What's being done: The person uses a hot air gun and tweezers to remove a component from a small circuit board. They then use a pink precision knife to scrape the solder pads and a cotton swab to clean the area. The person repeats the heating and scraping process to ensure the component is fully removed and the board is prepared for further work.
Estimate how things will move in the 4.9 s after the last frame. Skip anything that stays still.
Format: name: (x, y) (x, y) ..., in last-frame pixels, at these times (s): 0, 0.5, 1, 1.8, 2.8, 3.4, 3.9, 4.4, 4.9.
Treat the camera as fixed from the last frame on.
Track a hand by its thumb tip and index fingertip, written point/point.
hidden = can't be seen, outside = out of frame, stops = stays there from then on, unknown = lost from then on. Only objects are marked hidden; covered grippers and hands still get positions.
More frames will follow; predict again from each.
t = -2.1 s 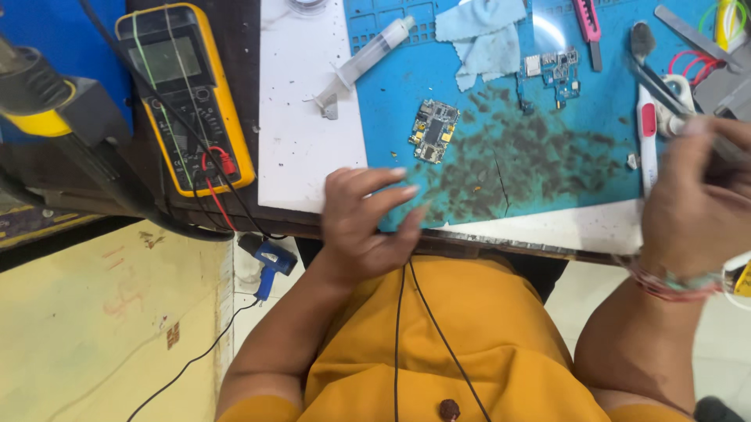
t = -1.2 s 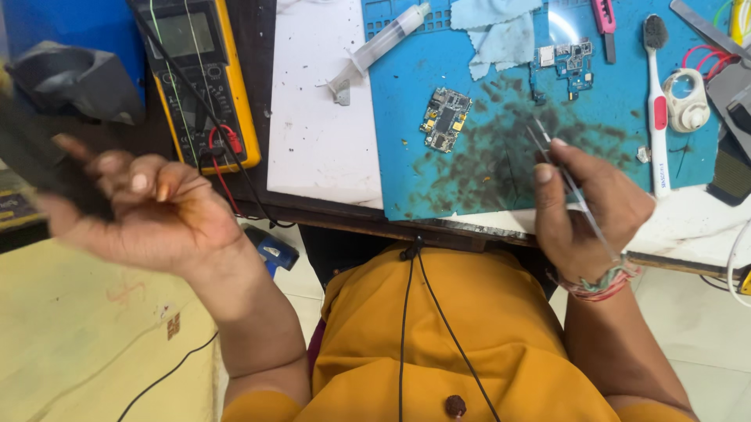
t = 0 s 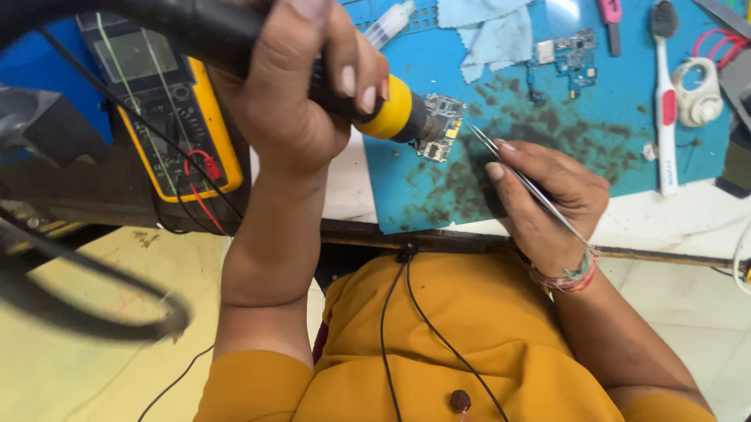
metal tweezers: (530, 186) (517, 195) (511, 194) (508, 195) (509, 194) (512, 196) (516, 195) (515, 198) (516, 203)
left hand: outside/(322, 33) (323, 4)/(346, 39) (327, 12)/(353, 49) (328, 20)/(354, 44) (329, 17)/(352, 47) (329, 9)/(350, 41) outside/(338, 38) outside/(339, 44) outside/(333, 36)
right hand: (496, 166)/(504, 150) (482, 171)/(487, 162) (477, 170)/(481, 161) (476, 171)/(479, 165) (475, 171)/(478, 162) (478, 173)/(482, 163) (486, 174)/(493, 169) stops

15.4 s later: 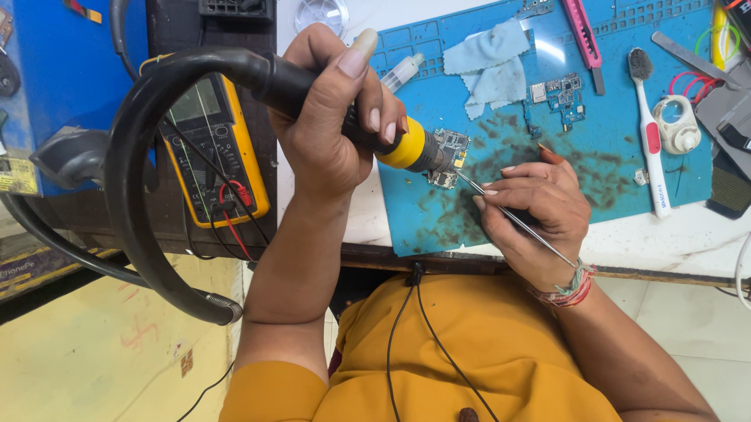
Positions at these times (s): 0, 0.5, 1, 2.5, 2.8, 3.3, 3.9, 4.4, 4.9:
black and yellow hot air gun: (406, 144) (405, 146) (405, 146) (66, 128) (115, 79) (104, 114) (71, 134) (67, 141) (67, 141)
metal tweezers: (516, 219) (516, 220) hidden (536, 229) (519, 224) (519, 219) (519, 208) (517, 199) (519, 197)
left hand: (349, 58)/(351, 90) (350, 59)/(352, 91) (349, 59)/(352, 91) (42, 284)/(81, 175) (103, 168)/(127, 142) (132, 198)/(193, 172) (168, 195)/(131, 192) (395, 212)/(377, 192) (420, 196)/(412, 182)

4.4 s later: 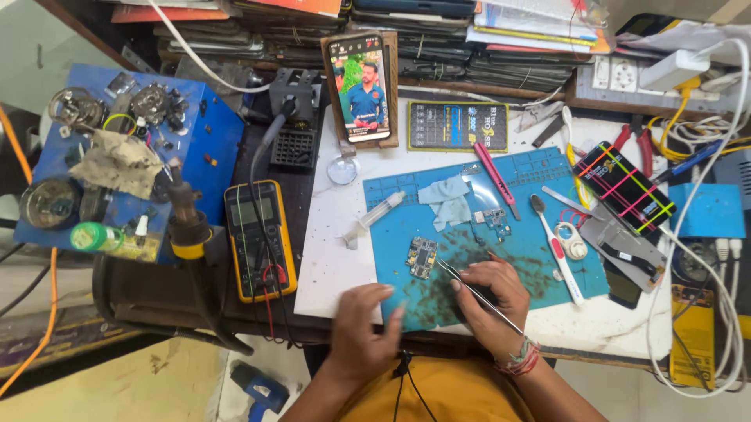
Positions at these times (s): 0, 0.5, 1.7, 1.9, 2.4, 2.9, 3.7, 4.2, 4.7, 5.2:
metal tweezers: (481, 298) (483, 297) (480, 296) (481, 298) (483, 295) (475, 294) (481, 290) (482, 258) (472, 254) (471, 254)
clear plastic syringe: (375, 215) (375, 215) (375, 215) (375, 215) (375, 215) (375, 215) (388, 207) (404, 228) stops
left hand: (395, 308)/(383, 290) (413, 297)/(408, 285) (421, 291)/(413, 279) (420, 286)/(412, 276) (423, 286)/(418, 276) (424, 288)/(423, 273) (394, 215)/(382, 196) (414, 232)/(402, 218) stops
right hand: (458, 282)/(466, 277) (460, 281)/(469, 275) (458, 284)/(466, 276) (458, 284)/(466, 276) (458, 282)/(464, 275) (454, 281)/(459, 278) (460, 279)/(468, 271) (455, 252)/(464, 239) (444, 249)/(454, 238) (442, 250)/(452, 240)

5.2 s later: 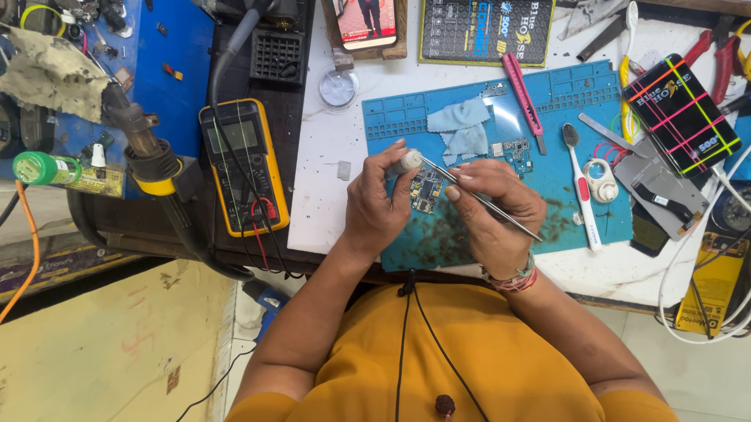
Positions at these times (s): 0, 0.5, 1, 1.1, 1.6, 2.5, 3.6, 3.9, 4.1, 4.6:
metal tweezers: (482, 199) (505, 218) (491, 240) (487, 240) (483, 246) (494, 242) (487, 252) (471, 231) (522, 282) (543, 366)
clear plastic syringe: (402, 166) (371, 137) (362, 148) stops
left hand: (416, 169)/(401, 154) (373, 152)/(365, 127) (428, 228)/(423, 206) (429, 228)/(423, 203) (433, 230)/(425, 199) (444, 232)/(435, 197) (432, 233)/(420, 199) (424, 222)/(410, 190) (469, 259)/(468, 221) (502, 331)/(500, 293)
right hand: (448, 193)/(461, 182) (478, 213)/(484, 200) (468, 230)/(471, 221) (466, 230)/(468, 220) (463, 236)/(461, 224) (478, 239)/(475, 225) (462, 241)/(461, 228) (459, 233)/(456, 219) (500, 272)/(502, 263) (525, 347)/(528, 336)

